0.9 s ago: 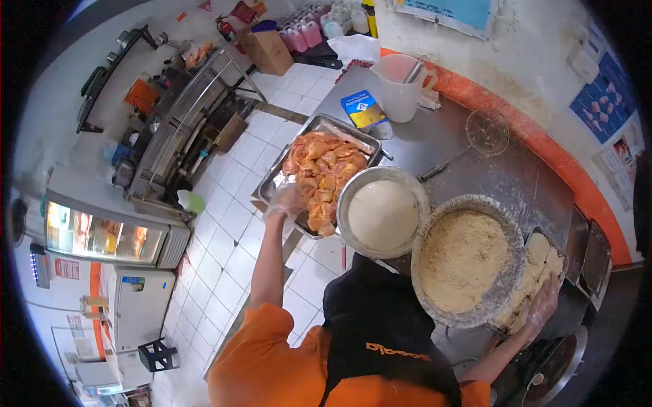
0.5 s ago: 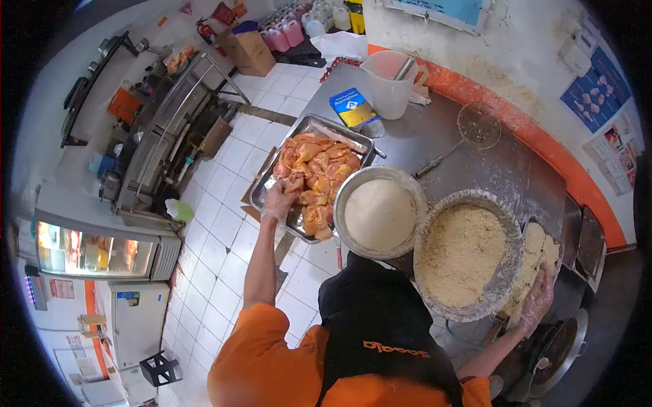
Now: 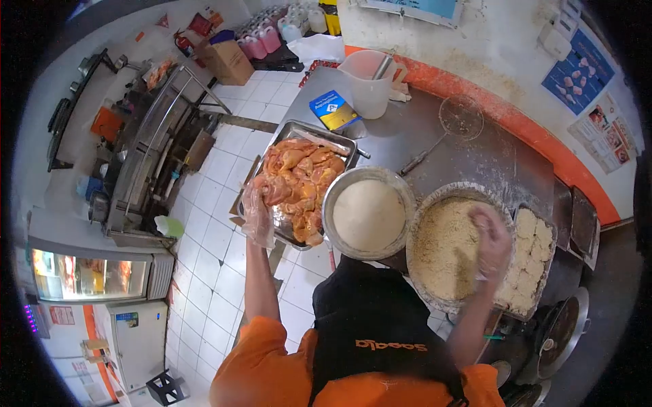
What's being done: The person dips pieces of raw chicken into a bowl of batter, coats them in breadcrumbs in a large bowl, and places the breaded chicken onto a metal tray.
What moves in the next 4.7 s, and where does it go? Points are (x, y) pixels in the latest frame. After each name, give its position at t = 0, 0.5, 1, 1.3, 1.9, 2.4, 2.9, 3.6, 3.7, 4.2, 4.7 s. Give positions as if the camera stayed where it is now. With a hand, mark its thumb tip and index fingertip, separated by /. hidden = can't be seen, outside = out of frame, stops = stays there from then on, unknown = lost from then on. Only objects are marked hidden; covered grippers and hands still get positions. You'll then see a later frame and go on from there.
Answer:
raw chicken piece: (271, 190) (261, 184) (280, 184) (316, 186) (366, 200) (407, 221) (415, 226) (370, 226) (371, 231) (362, 215) (370, 214)
left hand: (256, 186)/(266, 178) (247, 178)/(258, 174) (271, 186)/(279, 178) (308, 174)/(313, 174) (363, 184)/(357, 200) (401, 208)/(396, 208) (402, 215)/(402, 207) (365, 238)/(369, 230) (370, 226)/(370, 220) (364, 208)/(362, 205) (370, 206)/(364, 203)
right hand: (479, 216)/(476, 207) (283, 189)/(288, 170) (282, 185)/(287, 177) (308, 190)/(317, 178) (384, 174)/(373, 183) (421, 197)/(415, 212) (436, 215)/(431, 207) (469, 242)/(466, 239) (454, 254)/(462, 237) (447, 257)/(452, 237) (442, 252)/(456, 216)

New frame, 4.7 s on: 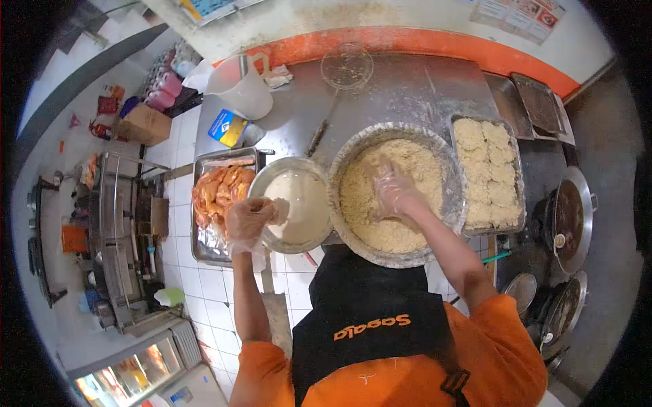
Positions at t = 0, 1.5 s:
left hand: (273, 204)/(270, 203) (372, 184)/(367, 174)
right hand: (377, 209)/(373, 167) (391, 203)/(391, 197)

